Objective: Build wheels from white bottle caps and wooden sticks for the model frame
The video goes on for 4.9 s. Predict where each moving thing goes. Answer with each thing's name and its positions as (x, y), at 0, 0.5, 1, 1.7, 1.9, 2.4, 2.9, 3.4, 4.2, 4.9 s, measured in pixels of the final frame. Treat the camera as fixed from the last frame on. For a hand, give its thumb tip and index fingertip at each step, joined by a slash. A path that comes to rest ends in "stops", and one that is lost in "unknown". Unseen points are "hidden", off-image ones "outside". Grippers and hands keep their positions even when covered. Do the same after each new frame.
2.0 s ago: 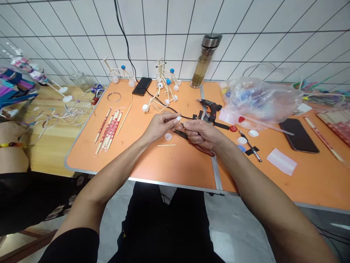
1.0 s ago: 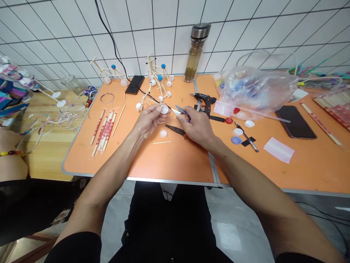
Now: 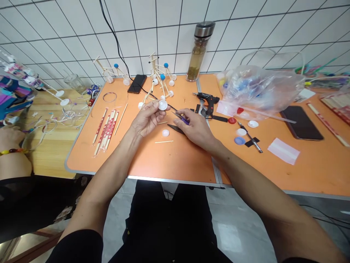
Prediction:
white bottle cap: (162, 105) (168, 107) (171, 110) (172, 110) (172, 110) (173, 110) (174, 108) (173, 112) (175, 110) (176, 113)
left hand: (162, 100)/(162, 104) (169, 104)/(168, 104) (173, 108)/(172, 107) (175, 108)/(173, 107) (176, 109)/(173, 107) (175, 110)/(174, 107) (176, 112)/(176, 105) (175, 113)/(174, 108) (177, 113)/(178, 107) (177, 114)/(179, 110)
right hand: (175, 119)/(175, 119) (178, 117)/(176, 112) (179, 116)/(178, 114) (179, 116)/(178, 114) (180, 116)/(178, 114) (180, 116)/(179, 114) (176, 115)/(174, 119) (179, 118)/(175, 119) (177, 115)/(176, 119) (176, 118)/(174, 122)

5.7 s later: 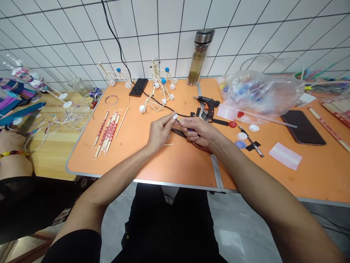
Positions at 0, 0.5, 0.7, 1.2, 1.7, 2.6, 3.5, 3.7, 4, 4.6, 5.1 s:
small purple-handled scissors: (184, 126) (180, 121) (179, 119) (185, 125) (179, 120) (177, 119) (181, 121) (185, 125) (185, 124) (179, 120) (178, 117)

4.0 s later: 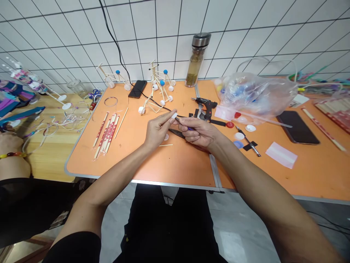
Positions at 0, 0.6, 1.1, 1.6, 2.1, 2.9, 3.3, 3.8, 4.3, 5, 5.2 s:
white bottle cap: (174, 115) (174, 116) (173, 115) (169, 114) (171, 114) (174, 114) (174, 114) (174, 116) (171, 119) (162, 112) (155, 116)
small purple-handled scissors: (183, 125) (178, 121) (177, 118) (180, 120) (178, 118) (178, 117) (177, 118) (178, 119) (179, 121) (179, 124) (173, 133)
left hand: (175, 118)/(177, 110) (176, 118)/(177, 112) (175, 116)/(174, 110) (169, 111)/(169, 110) (170, 113)/(171, 111) (175, 116)/(175, 110) (175, 116)/(174, 111) (176, 119)/(177, 114) (177, 119)/(175, 120) (164, 110)/(163, 106) (155, 114)/(156, 110)
right hand: (176, 121)/(176, 124) (175, 121)/(175, 126) (177, 120)/(174, 121) (176, 123)/(173, 122) (179, 120)/(176, 120) (175, 118)/(176, 123) (175, 118)/(174, 123) (175, 120)/(175, 125) (178, 125)/(174, 125) (173, 129)/(176, 130) (171, 135)/(169, 134)

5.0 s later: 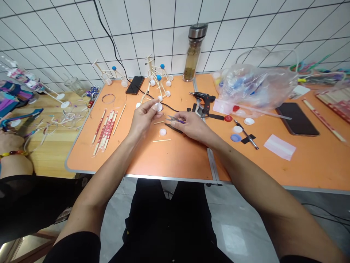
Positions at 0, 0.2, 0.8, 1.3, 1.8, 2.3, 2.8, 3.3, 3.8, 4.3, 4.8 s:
white bottle cap: (159, 107) (152, 111) (155, 124) (161, 126) (160, 125) (160, 125) hidden hidden hidden hidden hidden
white bottle cap: (162, 131) (162, 131) (167, 125) (172, 119) (172, 118) (172, 117) (173, 111) (166, 107) (166, 108) (170, 109) (170, 109)
small purple-handled scissors: (177, 119) (171, 129) (174, 121) (179, 116) (179, 116) (179, 115) (181, 113) (184, 109) (177, 113) stops
left hand: (161, 104)/(160, 102) (151, 109)/(153, 105) (156, 121)/(156, 120) (159, 124)/(164, 126) (159, 124)/(163, 128) (163, 117)/(165, 114) (176, 111)/(175, 108) (166, 107)/(166, 104) (167, 108)/(166, 105) (170, 110)/(169, 107) (171, 110)/(169, 108)
right hand: (170, 124)/(173, 125) (169, 130)/(167, 129) (170, 124)/(172, 127) (171, 119)/(178, 124) (171, 119)/(178, 124) (171, 117)/(179, 123) (171, 114)/(174, 117) (175, 109)/(177, 110) (176, 115)/(173, 111) (178, 115)/(176, 114) (177, 115)/(176, 114)

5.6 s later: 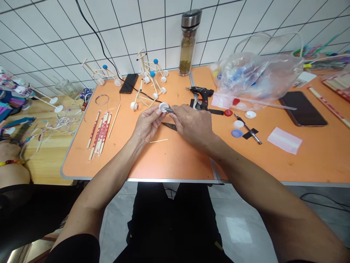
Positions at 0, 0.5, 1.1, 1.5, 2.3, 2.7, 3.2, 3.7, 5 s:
small purple-handled scissors: (170, 110) (170, 110) (170, 110) (169, 110) (169, 110) (170, 110) (173, 113) (169, 112) (175, 116)
left hand: (165, 108)/(163, 105) (166, 108)/(163, 105) (166, 108)/(163, 107) (163, 109)/(163, 106) (163, 109)/(162, 106) (163, 109)/(162, 106) (167, 110)/(164, 107) (166, 111)/(166, 108) (167, 113)/(168, 111)
right hand: (172, 114)/(172, 112) (171, 113)/(173, 113) (175, 114)/(173, 113) (174, 114)/(173, 112) (173, 114)/(173, 112) (174, 114)/(173, 113) (171, 114)/(168, 114) (171, 116)/(169, 114) (170, 117)/(169, 119)

